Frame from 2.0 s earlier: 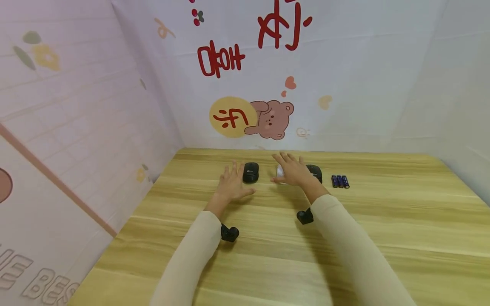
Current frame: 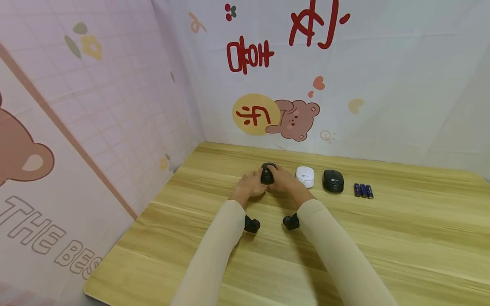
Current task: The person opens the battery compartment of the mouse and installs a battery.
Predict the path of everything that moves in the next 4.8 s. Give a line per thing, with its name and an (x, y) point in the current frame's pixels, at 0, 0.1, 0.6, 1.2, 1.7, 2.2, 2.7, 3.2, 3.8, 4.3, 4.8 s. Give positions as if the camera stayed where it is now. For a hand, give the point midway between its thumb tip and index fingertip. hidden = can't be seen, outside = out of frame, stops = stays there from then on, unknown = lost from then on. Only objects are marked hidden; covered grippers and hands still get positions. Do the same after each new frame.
black wireless mouse: (268, 173) (268, 173) (266, 174) (271, 167) (284, 167) (291, 178) (297, 190) (303, 199) (306, 205) stops
black battery cover: hidden hidden hidden hidden hidden hidden (300, 178) (305, 182) (307, 186) stops
left hand: (266, 177) (266, 177) (261, 177) (267, 169) (283, 168) (290, 179) (299, 182) (302, 184) (304, 187) stops
right hand: (268, 176) (268, 176) (269, 172) (275, 166) (289, 167) (296, 178) (306, 183) (311, 187) (313, 190) stops

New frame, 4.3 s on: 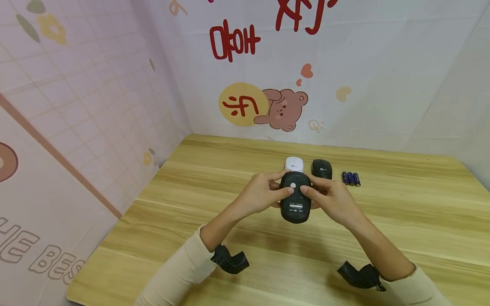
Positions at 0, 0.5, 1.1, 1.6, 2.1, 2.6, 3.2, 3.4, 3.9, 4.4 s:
black battery cover: (296, 178) (297, 177) (296, 178) (295, 176) (298, 174) (298, 172) (301, 168) (302, 167) stops

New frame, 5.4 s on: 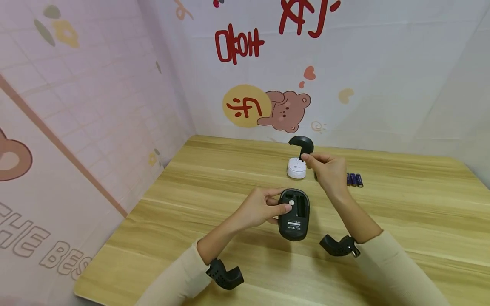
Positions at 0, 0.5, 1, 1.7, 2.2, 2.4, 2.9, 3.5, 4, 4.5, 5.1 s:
black wireless mouse: (293, 214) (285, 225) (279, 227) (283, 230) (283, 229) (283, 229) (283, 228) (290, 230) (299, 230) stops
black battery cover: (303, 144) (283, 145) (272, 155) (266, 169) (266, 171) stops
left hand: (292, 200) (284, 210) (279, 212) (281, 213) (282, 213) (281, 212) (281, 211) (289, 214) (298, 215) stops
right hand: (304, 158) (285, 155) (274, 165) (270, 178) (271, 180) (271, 180) (271, 180) (290, 174) (335, 160) (352, 173) (349, 178)

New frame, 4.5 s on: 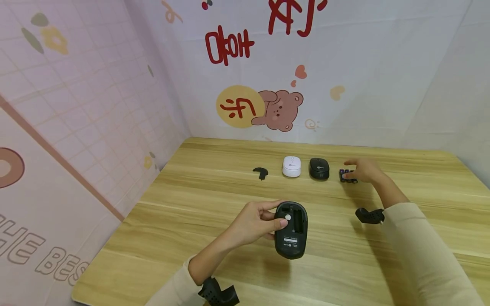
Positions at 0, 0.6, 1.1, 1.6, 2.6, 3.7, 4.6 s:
blue AA battery: (342, 175) (341, 174) (337, 166) (331, 168) (315, 177) (304, 194) (296, 211)
right hand: (346, 170) (343, 175) (338, 167) (333, 166) (319, 171) (309, 186) (298, 201)

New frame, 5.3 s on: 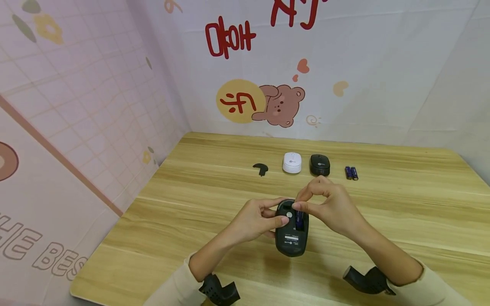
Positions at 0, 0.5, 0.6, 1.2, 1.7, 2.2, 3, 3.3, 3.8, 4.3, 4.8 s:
black wireless mouse: (292, 228) (291, 227) (289, 226) (288, 221) (288, 222) (289, 219) (289, 220) (288, 219) (289, 220) (286, 218) (272, 202)
blue AA battery: (299, 218) (299, 220) (297, 219) (295, 214) (295, 214) (296, 213) (296, 212) (295, 212) (296, 213) (293, 211) (278, 196)
left hand: (291, 211) (290, 211) (289, 210) (286, 205) (286, 205) (286, 203) (286, 203) (286, 203) (287, 204) (284, 203) (267, 192)
right hand: (299, 208) (298, 212) (297, 213) (294, 203) (295, 205) (295, 204) (297, 204) (297, 205) (297, 205) (300, 197) (308, 197)

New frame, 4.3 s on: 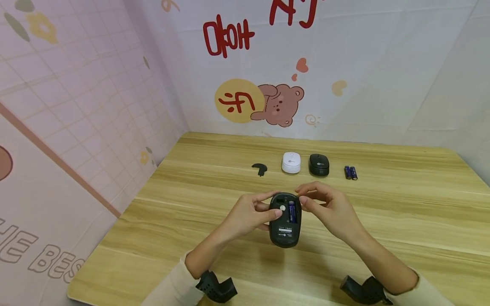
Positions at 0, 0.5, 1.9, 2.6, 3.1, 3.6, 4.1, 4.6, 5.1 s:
black wireless mouse: (285, 219) (271, 203) (239, 170) stops
blue AA battery: (292, 212) (277, 197) (244, 165) stops
left hand: (283, 204) (266, 192) (235, 161) (235, 161) (232, 162) (232, 148) (256, 149) (280, 159) (286, 163)
right hand: (299, 198) (307, 198) (322, 199) (321, 199) (317, 200) (313, 182) (308, 167) (296, 164) (296, 165)

